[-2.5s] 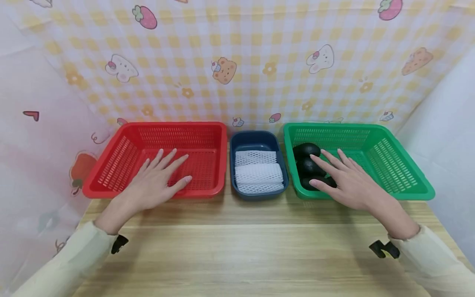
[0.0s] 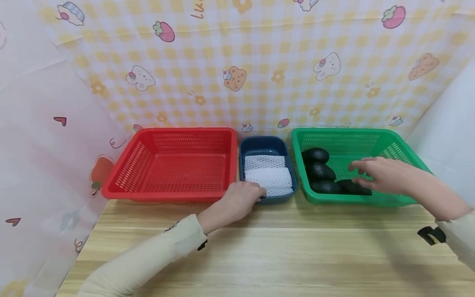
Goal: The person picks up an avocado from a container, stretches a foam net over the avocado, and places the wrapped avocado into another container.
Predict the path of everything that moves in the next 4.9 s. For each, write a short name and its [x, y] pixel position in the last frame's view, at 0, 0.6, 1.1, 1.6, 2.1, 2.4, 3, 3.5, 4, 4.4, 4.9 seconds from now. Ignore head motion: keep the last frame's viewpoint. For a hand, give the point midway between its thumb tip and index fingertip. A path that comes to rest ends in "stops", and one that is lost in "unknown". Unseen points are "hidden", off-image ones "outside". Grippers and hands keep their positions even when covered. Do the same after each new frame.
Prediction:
dark avocado: [353, 187] [353, 187] [353, 187] [355, 187] [360, 175] [360, 167] [347, 163] [323, 177] [304, 190] [296, 198] [287, 212]
right hand: [350, 179] [352, 182] [352, 187] [353, 189] [358, 176] [358, 168] [344, 166] [319, 178] [302, 192] [295, 198] [284, 213]

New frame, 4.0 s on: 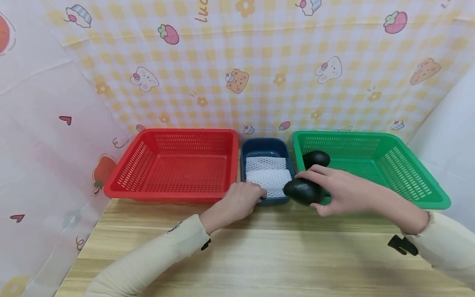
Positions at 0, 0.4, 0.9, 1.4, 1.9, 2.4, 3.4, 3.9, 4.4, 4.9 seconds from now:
dark avocado: [304, 191] [296, 199] [287, 213] [281, 221] [281, 225] stops
white foam net sleeve: [269, 178] [269, 178] [269, 178] [269, 178] [269, 178] [269, 178] [270, 180] [271, 180] [278, 184] [281, 183]
left hand: [261, 201] [261, 202] [261, 202] [261, 202] [262, 202] [265, 191] [263, 185] [263, 185] [265, 181] [266, 179]
right hand: [302, 193] [295, 200] [284, 215] [278, 222] [279, 227] stops

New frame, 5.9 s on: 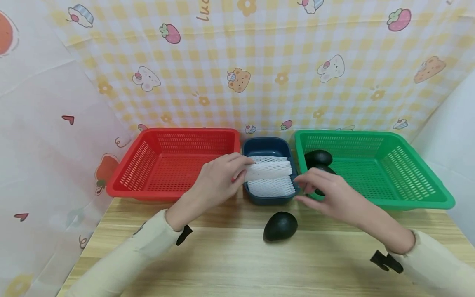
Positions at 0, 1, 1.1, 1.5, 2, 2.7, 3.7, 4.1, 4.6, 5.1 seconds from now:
white foam net sleeve: [268, 170] [267, 177] [267, 176] [264, 174] [258, 178] [254, 187] [258, 181] stops
left hand: [249, 171] [250, 173] [248, 177] [241, 176] [228, 168] [229, 168] [231, 171] stops
right hand: [292, 195] [291, 177] [293, 178] [291, 179] [286, 190] [279, 215] [282, 222] [280, 231] [278, 232] [280, 229]

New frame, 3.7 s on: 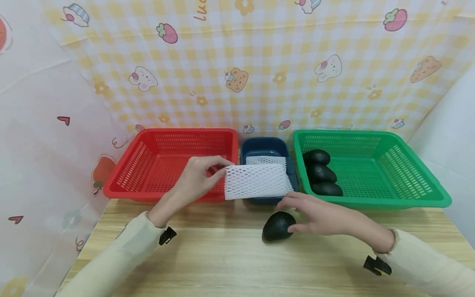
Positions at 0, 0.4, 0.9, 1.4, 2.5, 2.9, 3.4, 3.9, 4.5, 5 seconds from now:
dark avocado: [279, 227] [279, 227] [280, 228] [282, 224] [299, 190] [302, 182] [305, 172] [295, 176] [286, 181] [284, 183]
left hand: [229, 171] [228, 173] [230, 174] [231, 174] [226, 171] [225, 171] [225, 170] [230, 172] [233, 174] [254, 183]
right hand: [280, 222] [279, 231] [277, 232] [279, 229] [297, 193] [300, 184] [303, 175] [294, 176] [285, 183] [282, 185]

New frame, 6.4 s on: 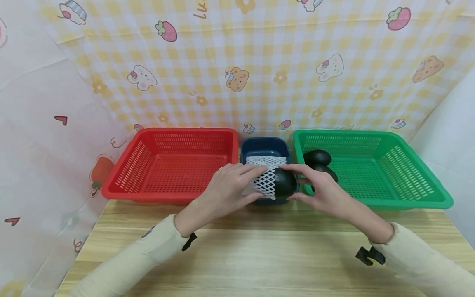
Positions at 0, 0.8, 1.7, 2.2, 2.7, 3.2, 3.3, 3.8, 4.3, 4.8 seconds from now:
dark avocado: [275, 182] [272, 182] [268, 188] [267, 188] [266, 189] [262, 189] [262, 189] [261, 188] [260, 188] [256, 188]
left hand: [264, 186] [265, 186] [269, 190] stops
right hand: [285, 185] [282, 185] [281, 190] [282, 192] [280, 192] [278, 193] [277, 193] [277, 192] [276, 193] [280, 185]

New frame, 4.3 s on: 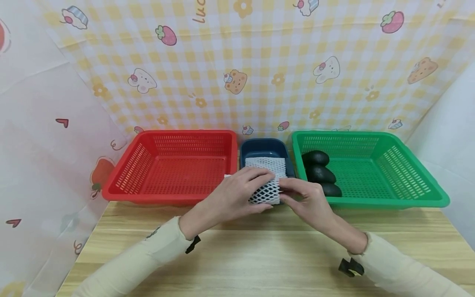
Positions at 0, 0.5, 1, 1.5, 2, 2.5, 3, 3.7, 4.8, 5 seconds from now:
dark avocado: [259, 188] [255, 188] [261, 188] [262, 188] [266, 186] [262, 180] [258, 185] [243, 180] [220, 179] [213, 177]
white foam net sleeve: [260, 189] [256, 189] [261, 189] [262, 189] [266, 187] [264, 180] [259, 185] [246, 181] [225, 180] [219, 177]
left hand: [271, 193] [268, 194] [274, 196] [274, 197] [275, 193] [259, 184] [258, 188] [246, 184] [223, 184] [216, 180]
right hand: [274, 193] [279, 184] [263, 188] [262, 189] [263, 186] [267, 180] [263, 183] [294, 179] [310, 201] [311, 205]

